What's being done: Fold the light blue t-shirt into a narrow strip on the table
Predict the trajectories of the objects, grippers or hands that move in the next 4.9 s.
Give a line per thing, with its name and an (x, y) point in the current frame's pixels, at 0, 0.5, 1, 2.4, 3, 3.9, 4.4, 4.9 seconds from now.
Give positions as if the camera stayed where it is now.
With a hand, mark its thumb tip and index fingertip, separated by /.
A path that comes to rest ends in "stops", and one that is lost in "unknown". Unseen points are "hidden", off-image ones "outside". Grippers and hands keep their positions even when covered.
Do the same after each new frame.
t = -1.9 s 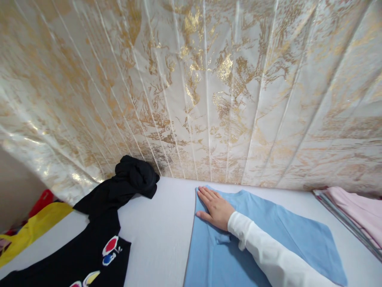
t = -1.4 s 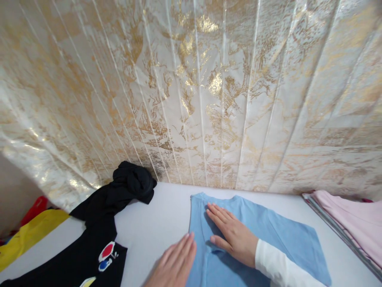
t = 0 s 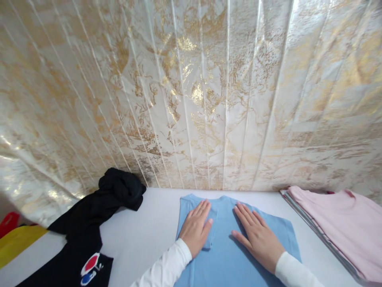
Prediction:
left hand: (212, 221)/(212, 204) (210, 221)/(210, 206) (205, 220)/(202, 202) (181, 197)/(184, 197) (182, 195)/(192, 193) (189, 197)/(190, 198) (190, 196)/(192, 198) (192, 194)/(196, 195)
right hand: (230, 233)/(233, 209) (232, 227)/(230, 207) (213, 219)/(215, 200) (215, 212)/(212, 207) (207, 206)/(210, 206) (212, 213)/(211, 202) (212, 215)/(209, 207) (219, 215)/(216, 213)

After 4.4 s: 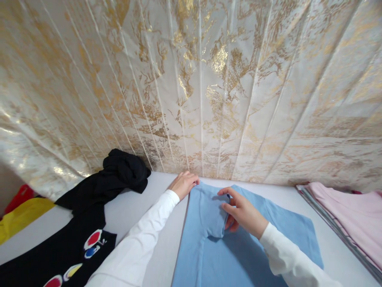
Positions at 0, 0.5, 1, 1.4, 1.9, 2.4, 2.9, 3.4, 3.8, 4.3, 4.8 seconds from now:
left hand: (197, 183)/(199, 186) (198, 182)/(203, 183) (199, 184)/(203, 185) (197, 183)/(201, 184) (197, 182)/(202, 184) (195, 183)/(200, 184) (194, 183)/(197, 183) (194, 184)/(191, 183) (194, 182)/(193, 181) stops
right hand: (222, 205)/(218, 197) (228, 206)/(225, 203) (224, 207)/(221, 205) (212, 227)/(199, 221) (199, 241)/(189, 225) (193, 257)/(184, 227) (197, 241)/(190, 218) (203, 224)/(201, 202) (203, 225)/(201, 204) (200, 213)/(196, 194) (194, 211)/(194, 192)

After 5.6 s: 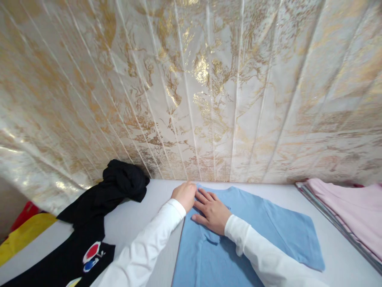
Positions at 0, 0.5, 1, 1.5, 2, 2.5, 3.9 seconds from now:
left hand: (190, 192)/(195, 191) (205, 253)/(200, 218) (200, 208)/(196, 192) (201, 211)/(196, 193) stops
right hand: (192, 219)/(188, 201) (207, 203)/(195, 193) (205, 204)/(196, 191) (205, 204)/(198, 191) (194, 184)/(195, 183) (192, 185)/(194, 187) (192, 184)/(194, 183)

